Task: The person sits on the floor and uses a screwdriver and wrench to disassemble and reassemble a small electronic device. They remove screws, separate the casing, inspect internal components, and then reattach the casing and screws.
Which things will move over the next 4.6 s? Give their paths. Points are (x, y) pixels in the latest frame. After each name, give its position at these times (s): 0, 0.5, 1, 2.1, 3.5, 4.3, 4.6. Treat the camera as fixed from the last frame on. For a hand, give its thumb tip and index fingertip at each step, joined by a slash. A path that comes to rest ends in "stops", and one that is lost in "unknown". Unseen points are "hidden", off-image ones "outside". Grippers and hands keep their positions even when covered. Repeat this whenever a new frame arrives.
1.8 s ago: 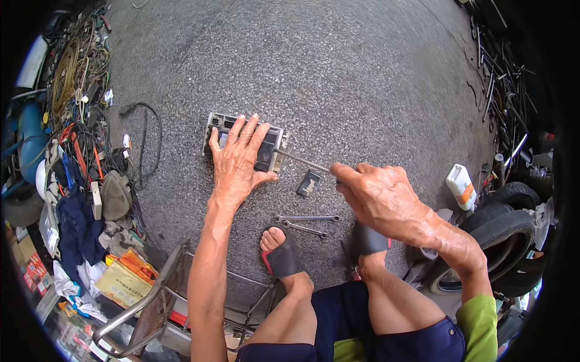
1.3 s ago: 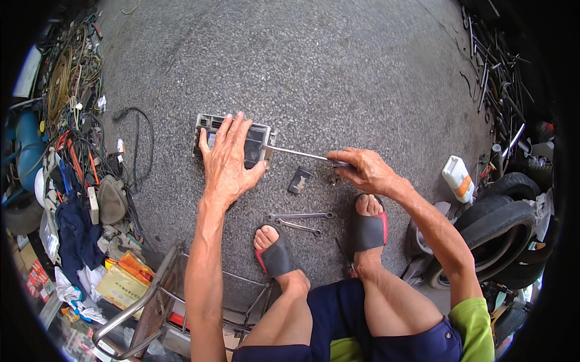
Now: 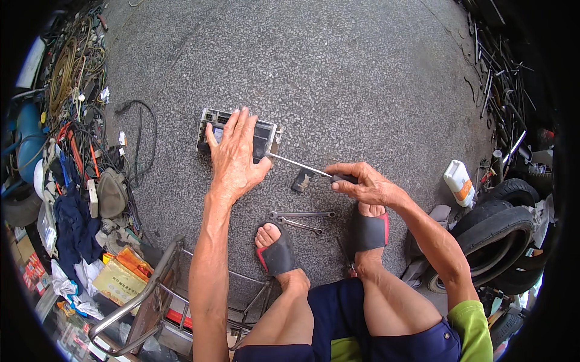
black and silver electronic controller box: (238, 138) (238, 138) (238, 138) (238, 138) (291, 154) (283, 155) (282, 158)
long screwdriver with blue handle: (321, 173) (316, 172) (312, 174) (369, 139) stops
small black plastic cover: (260, 145) (260, 145) hidden (214, 182) hidden (219, 194) (219, 194)
small brass bolt: hidden hidden hidden hidden (350, 177) (264, 161) (266, 158)
right hand: (331, 188)/(324, 175) (327, 186)/(321, 172) (309, 177)/(310, 187) (383, 163)/(385, 145) (354, 178)/(355, 172) (268, 161)/(265, 154) (269, 157)/(267, 152)

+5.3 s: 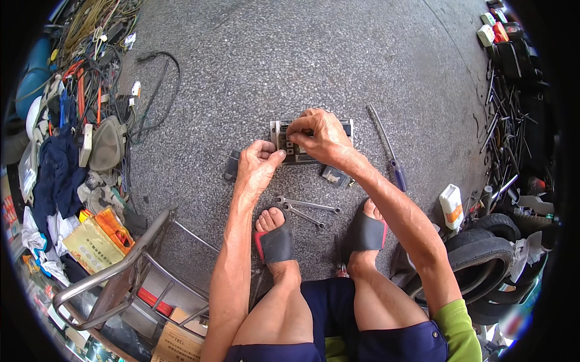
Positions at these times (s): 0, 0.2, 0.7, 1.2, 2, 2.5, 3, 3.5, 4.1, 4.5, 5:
right hand: (293, 139)/(291, 133) (294, 139)/(291, 134) (290, 149)/(293, 142) (291, 148)/(291, 141) (290, 150)/(291, 141) (292, 150)/(292, 141) (293, 148)/(294, 142) (292, 148)/(292, 141) (357, 144)/(358, 137) (360, 186)/(357, 178) (359, 182)/(362, 174)

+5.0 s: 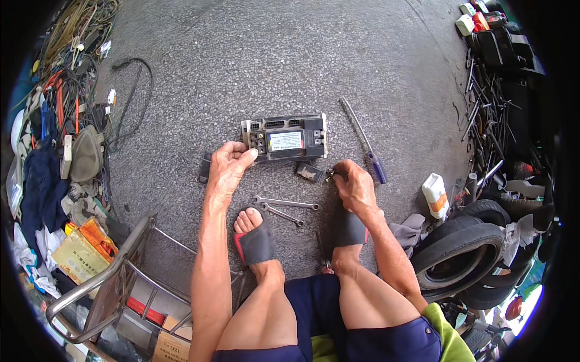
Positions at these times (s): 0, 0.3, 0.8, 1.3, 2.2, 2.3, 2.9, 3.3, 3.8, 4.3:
small brass bolt: (333, 172) (345, 166) (279, 153) (266, 149) hidden hidden (279, 144) (281, 156) (263, 159) hidden
left hand: (255, 152)/(249, 149) (259, 154)/(253, 154) (264, 154)/(257, 153) (263, 154)/(257, 154) (263, 154)/(257, 155) (263, 154)/(257, 155) (263, 156)/(256, 153) (272, 159)/(270, 143) (235, 187)/(231, 183) (212, 193)/(209, 186)
right hand: (336, 177)/(339, 169) (342, 168)/(346, 164) (282, 157)/(281, 149) (273, 153)/(269, 146) (275, 158)/(274, 154) (274, 157)/(273, 154) (281, 145)/(284, 139) (290, 151)/(292, 151) (266, 162)/(270, 160) (274, 141)/(280, 137)

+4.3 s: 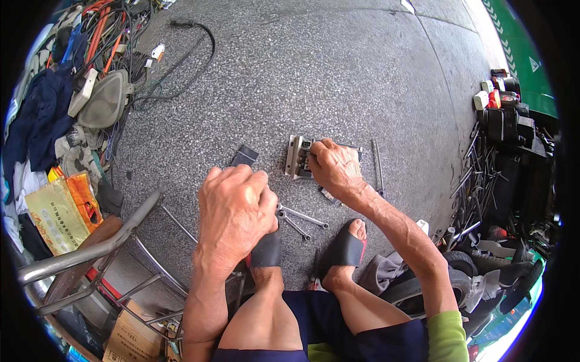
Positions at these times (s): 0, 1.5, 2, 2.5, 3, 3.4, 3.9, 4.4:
left hand: (263, 188)/(261, 180) (264, 194)/(264, 185) (264, 195)/(263, 186) (263, 198)/(263, 188) (262, 199)/(264, 190) (262, 200)/(262, 190) (263, 200)/(263, 192) (266, 207)/(261, 201)
right hand: (311, 157)/(317, 155) (311, 168)/(312, 161) (311, 170)/(311, 162) (311, 170)/(311, 161) (311, 169)/(313, 162) (309, 167)/(313, 165) stops

